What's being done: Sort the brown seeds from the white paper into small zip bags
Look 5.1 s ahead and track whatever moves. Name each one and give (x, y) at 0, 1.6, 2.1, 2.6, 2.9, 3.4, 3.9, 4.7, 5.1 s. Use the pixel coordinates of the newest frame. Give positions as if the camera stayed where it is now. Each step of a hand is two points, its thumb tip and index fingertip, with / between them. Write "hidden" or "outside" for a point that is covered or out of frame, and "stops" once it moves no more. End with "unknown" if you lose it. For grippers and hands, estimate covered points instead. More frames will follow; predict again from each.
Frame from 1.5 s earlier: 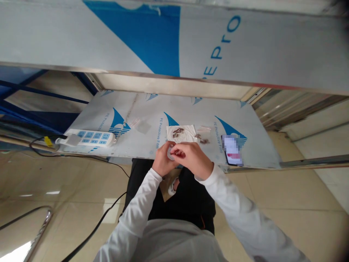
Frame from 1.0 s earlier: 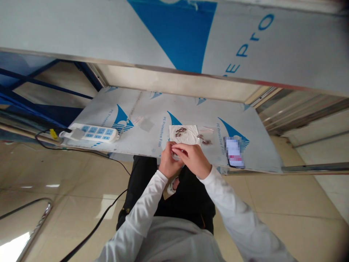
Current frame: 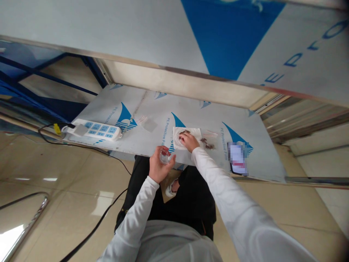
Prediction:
small clear zip bag: (165, 157) (165, 158) (150, 154) (125, 156) (128, 157) (164, 159) (164, 159) (177, 164) (181, 168)
left hand: (174, 156)/(168, 151) (157, 146)/(161, 150) (141, 145)/(145, 147) (115, 148)/(118, 152) (121, 148)/(124, 151) (157, 149)/(162, 151) (155, 148)/(159, 151) (173, 157)/(175, 152) (179, 163)/(180, 156)

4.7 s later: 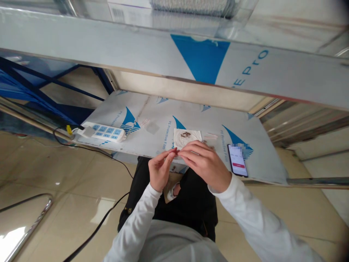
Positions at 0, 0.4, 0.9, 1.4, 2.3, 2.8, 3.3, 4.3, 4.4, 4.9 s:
small clear zip bag: (177, 160) (181, 163) (184, 164) (188, 164) (174, 154) (169, 154) (177, 158) (186, 158) (186, 160) (191, 164)
left hand: (174, 154)/(176, 150) (179, 158)/(180, 152) (182, 159)/(184, 154) (184, 161)/(186, 156) (167, 140)/(167, 139) (163, 145)/(163, 144) (176, 155)/(177, 151) (187, 151)/(186, 150) (187, 151)/(185, 152) (192, 156)/(191, 157)
right hand: (183, 156)/(175, 156) (187, 164)/(178, 163) (189, 169)/(184, 162) (197, 166)/(190, 162) (184, 155)/(184, 148) (181, 159)/(181, 159) (185, 151)/(183, 150) (189, 152)/(188, 151) (192, 152)/(189, 152) (197, 156)/(192, 156)

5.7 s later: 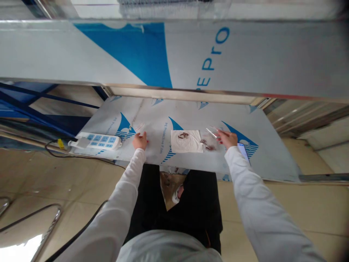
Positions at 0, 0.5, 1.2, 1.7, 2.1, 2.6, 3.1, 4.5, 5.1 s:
small clear zip bag: (142, 130) (140, 131) (166, 167) (176, 177) (180, 181) (167, 178) (160, 178) (152, 172) (147, 167)
left hand: (146, 132)/(143, 133) (143, 130)/(142, 129) (164, 161)/(162, 160) (175, 180)/(175, 185) (181, 190)/(180, 186) (177, 180)/(173, 173) (172, 180)/(168, 173) (168, 169)/(163, 166) (162, 166)/(159, 164)
right hand: (218, 130)/(217, 132) (214, 137)/(221, 129) (176, 165)/(173, 170) (184, 176)/(179, 174) (184, 184)/(180, 181) (187, 142)/(186, 141) (186, 135)/(184, 135) (187, 138)/(187, 136) (188, 134)/(187, 132)

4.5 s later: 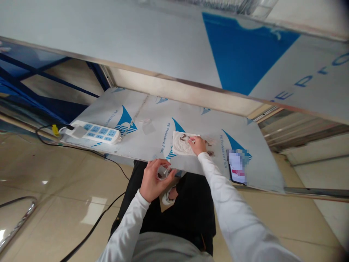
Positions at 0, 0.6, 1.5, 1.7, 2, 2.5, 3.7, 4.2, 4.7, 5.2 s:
small clear zip bag: (163, 172) (157, 167) (162, 175) (158, 172) (153, 171) (166, 172) (202, 177) (203, 179) (201, 179) (200, 178)
left hand: (173, 170)/(169, 166) (168, 167)/(164, 164) (173, 175)/(171, 170) (171, 171)/(166, 167) (168, 171)/(162, 166) (173, 174)/(173, 168) (189, 168)/(187, 168) (192, 170)/(189, 171) (187, 170)/(185, 172) (187, 171)/(184, 171)
right hand: (189, 141)/(189, 139) (190, 137)/(188, 135) (167, 176)/(163, 172) (184, 142)/(183, 141) (182, 140)/(181, 140) (166, 178)/(163, 179) (196, 173)/(193, 171) (199, 174)/(197, 176) (200, 175)/(198, 173) (198, 175)/(195, 173)

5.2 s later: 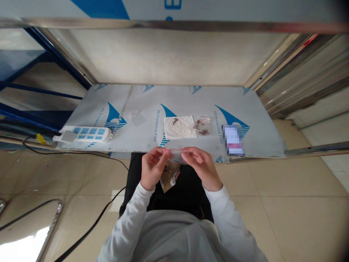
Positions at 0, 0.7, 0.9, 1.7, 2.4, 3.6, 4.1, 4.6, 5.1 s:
small clear zip bag: (176, 157) (179, 159) (179, 160) (182, 162) (204, 124) stops
small clear zip bag: (137, 119) (137, 119) (137, 119) (137, 119) (135, 120) (167, 155) (168, 152) (170, 164) (160, 162)
left hand: (171, 153)/(170, 154) (175, 155)/(174, 156) (178, 157)/(178, 156) (181, 158)/(182, 159) (141, 122)/(136, 120) (166, 152)/(168, 151) (165, 157)/(163, 165) (174, 168)/(175, 143) (168, 163)/(164, 156)
right hand: (182, 155)/(181, 154) (183, 155)/(183, 157) (181, 158)/(182, 158) (182, 155)/(184, 159) (207, 117)/(213, 114) (167, 156)/(165, 147) (178, 154)/(170, 154) (169, 162)/(166, 160) (179, 119)/(176, 118)

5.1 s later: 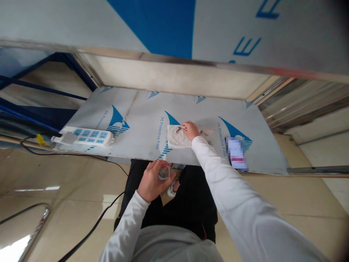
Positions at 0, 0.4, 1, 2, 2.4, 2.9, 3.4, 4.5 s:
small clear zip bag: (164, 173) (159, 172) (154, 171) (149, 167) (171, 160) (173, 166) (175, 177) (184, 179)
pinch of brown seeds: (179, 129) (178, 130) (177, 132) (172, 129) (169, 156) hidden hidden hidden
left hand: (172, 175)/(169, 167) (168, 174)/(165, 167) (164, 172)/(161, 165) (166, 166)/(161, 158) (185, 159)/(181, 153) (189, 166)/(183, 151) (175, 167)/(175, 166) (180, 170)/(179, 170)
right hand: (184, 128)/(181, 127) (181, 129)/(178, 128) (180, 134)/(178, 135) (174, 132)/(173, 130) (177, 157)/(172, 155) (184, 166)/(181, 165) (182, 170)/(182, 162) (189, 172)/(188, 171)

